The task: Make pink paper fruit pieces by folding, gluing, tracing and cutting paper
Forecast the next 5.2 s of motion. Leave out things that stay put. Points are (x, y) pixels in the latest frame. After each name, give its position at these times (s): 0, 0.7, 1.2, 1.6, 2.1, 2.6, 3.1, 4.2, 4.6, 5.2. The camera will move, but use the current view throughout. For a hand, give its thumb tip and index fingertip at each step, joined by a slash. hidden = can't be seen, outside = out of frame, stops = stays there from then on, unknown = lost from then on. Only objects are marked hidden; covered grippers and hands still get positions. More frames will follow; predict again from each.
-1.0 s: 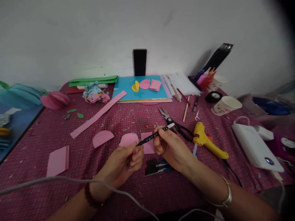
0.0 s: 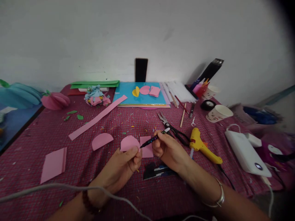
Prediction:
black dotted pen with white end: (155, 138) (154, 138) (154, 139) (156, 137) (156, 138) (156, 138) (158, 137) (158, 140) (158, 141) (164, 138)
folded pink paper circle: (130, 144) (129, 142) (128, 142) (128, 141) (131, 143) (132, 145) (136, 150) (142, 159) (143, 161) (135, 158)
left hand: (140, 149)/(136, 153) (139, 148)/(134, 151) (139, 147)/(133, 150) (137, 145)/(133, 149) (140, 149)/(135, 156) (141, 151)/(135, 160) (146, 155)/(139, 163) (152, 165)/(145, 174) (152, 168)/(149, 173) (124, 156)/(138, 148)
right hand: (159, 132)/(156, 135) (158, 132)/(155, 135) (157, 133)/(154, 136) (159, 132)/(158, 135) (158, 132)/(156, 135) (158, 132)/(156, 135) (161, 131)/(159, 134) (159, 133)/(158, 138) (158, 133)/(157, 137) (169, 130)/(167, 135)

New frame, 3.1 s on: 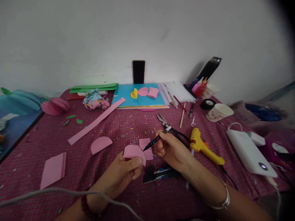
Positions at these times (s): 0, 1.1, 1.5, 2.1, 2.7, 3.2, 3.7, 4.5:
black dotted pen with white end: (157, 139) (156, 142) (156, 143) (162, 140) (167, 160) (166, 164) (164, 165) (169, 139)
folded pink paper circle: (135, 153) (140, 162) (141, 164) (134, 161) (130, 156) (128, 157) (130, 149) (117, 139)
left hand: (144, 158)/(138, 166) (150, 168)/(144, 178) (150, 172)/(148, 176) (122, 160)/(136, 151) (125, 156)/(130, 153) (123, 155)/(129, 154) (127, 152)/(130, 158) (120, 139)/(116, 142)
right hand: (159, 133)/(157, 136) (157, 135)/(157, 140) (157, 135)/(155, 140) (167, 132)/(165, 137) (168, 164)/(162, 158) (164, 167)/(159, 164) (162, 170)/(155, 167) (162, 141)/(158, 139)

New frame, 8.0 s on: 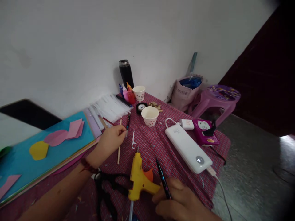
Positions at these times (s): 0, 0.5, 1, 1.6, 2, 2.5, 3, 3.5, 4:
black dotted pen with white end: (166, 189) (167, 187) (168, 191) (168, 189) (173, 201) (166, 183) (187, 186) (209, 194) (173, 178)
yellow hot glue gun: (141, 179) (140, 178) (141, 179) (140, 178) (141, 179) (140, 179) (154, 177) (164, 177) (146, 181)
black-handled scissors: (107, 185) (107, 185) (107, 185) (107, 185) (107, 185) (107, 183) (83, 180) (107, 177) (106, 173)
dark pen with gray cap: (128, 122) (127, 123) (116, 120) (136, 123) stops
red pencil: (110, 122) (110, 122) (110, 122) (110, 111) (119, 118) stops
left hand: (125, 131)/(126, 134) (127, 126)/(123, 130) (112, 116)/(117, 123) (111, 116)/(115, 111) (110, 152)/(110, 158) (94, 183)/(106, 181) (69, 180)/(80, 177) (98, 183)/(107, 176) outside
right hand: (160, 212)/(156, 212) (159, 215)/(156, 210) outside/(157, 219) outside/(157, 217) (170, 206)/(157, 209) (158, 199)/(152, 194) (170, 194)/(175, 190) (189, 199)/(200, 202) (171, 193)/(170, 204)

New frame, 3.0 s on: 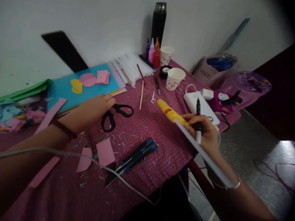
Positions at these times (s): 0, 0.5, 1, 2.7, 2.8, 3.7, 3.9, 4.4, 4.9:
black dotted pen with white end: (199, 122) (220, 123) (190, 122) (148, 172) (146, 174) (119, 173) (115, 176) (108, 202) (150, 91)
yellow hot glue gun: (173, 115) (186, 111) (164, 120) (158, 119) stops
black-handled scissors: (113, 112) (130, 116) (129, 113) stops
blue and black utility knife: (134, 159) (134, 159) (147, 147) (124, 144) stops
small black pen cap: hidden hidden hidden (108, 157) (108, 158) (104, 169) (103, 172) (100, 186) hidden
left hand: (106, 106)/(111, 109) (126, 115)/(131, 113) (143, 154)/(144, 146) (108, 174)/(112, 174) (107, 176)/(111, 175) (105, 169)/(107, 170) (106, 172)/(108, 174) (93, 200)/(103, 198) (58, 163)/(62, 156)
right hand: (182, 127)/(187, 124) (199, 127)/(208, 127) (179, 132)/(179, 134) unknown

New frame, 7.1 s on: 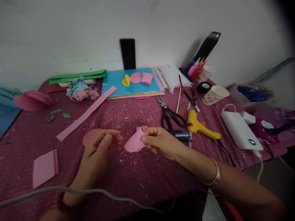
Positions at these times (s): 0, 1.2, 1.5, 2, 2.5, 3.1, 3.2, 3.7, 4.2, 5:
folded pink paper circle: (135, 142) (124, 135) (138, 139) (130, 153) (132, 154) (131, 141) (131, 141) (130, 144) (132, 151) (130, 149)
left hand: (113, 137)/(120, 136) (121, 140)/(121, 145) (132, 156)/(134, 152) (130, 145)/(126, 151) (134, 150)/(130, 150) (132, 150)/(133, 142) (132, 149)/(132, 142) (132, 150)/(127, 157) (129, 146)/(126, 149) (126, 149)/(125, 151)
right hand: (139, 138)/(147, 142) (141, 139)/(142, 137) (135, 145)/(133, 144) (133, 156)/(136, 155) (136, 144)/(140, 148) (140, 138)/(140, 135) (141, 142)/(140, 131) (139, 146)/(135, 147) (138, 145)/(137, 145) (139, 144)/(140, 147)

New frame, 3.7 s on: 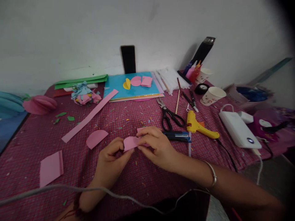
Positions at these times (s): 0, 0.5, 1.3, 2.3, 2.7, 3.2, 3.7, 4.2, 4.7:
folded pink paper circle: (131, 144) (133, 150) (131, 148) (134, 143) (136, 145) (135, 147) (133, 147) (134, 147) (132, 143)
left hand: (133, 149)/(129, 156) (130, 145)/(128, 149) (128, 149)/(127, 150) (127, 148)/(125, 141) (125, 151)/(131, 146) (124, 151)/(130, 148) (131, 155)/(131, 140) (134, 152)/(134, 141) (123, 143)/(126, 142)
right hand: (140, 145)/(137, 146) (139, 145)/(138, 145) (140, 144)/(141, 146) (140, 145)/(146, 146) (140, 143)/(146, 145) (141, 155)/(142, 148) (138, 157)/(142, 149) (138, 162)/(136, 147) (142, 148)/(135, 143)

